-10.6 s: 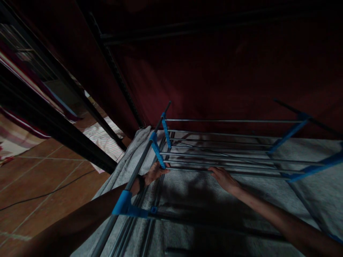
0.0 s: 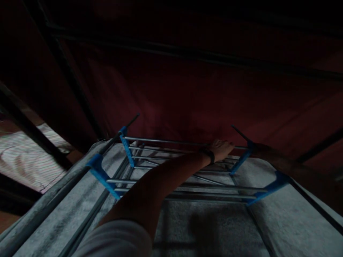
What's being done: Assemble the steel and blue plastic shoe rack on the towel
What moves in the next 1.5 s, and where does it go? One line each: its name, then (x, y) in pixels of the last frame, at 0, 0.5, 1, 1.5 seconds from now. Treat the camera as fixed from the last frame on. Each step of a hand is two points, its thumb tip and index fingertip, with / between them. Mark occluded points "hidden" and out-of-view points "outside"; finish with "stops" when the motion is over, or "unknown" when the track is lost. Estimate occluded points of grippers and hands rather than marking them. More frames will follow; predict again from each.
left hand: (228, 149)/(233, 149) (215, 152)/(223, 141) unknown

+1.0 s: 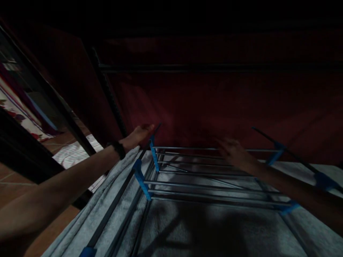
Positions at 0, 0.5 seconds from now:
right hand: (221, 148)/(214, 139) (168, 151)/(162, 145)

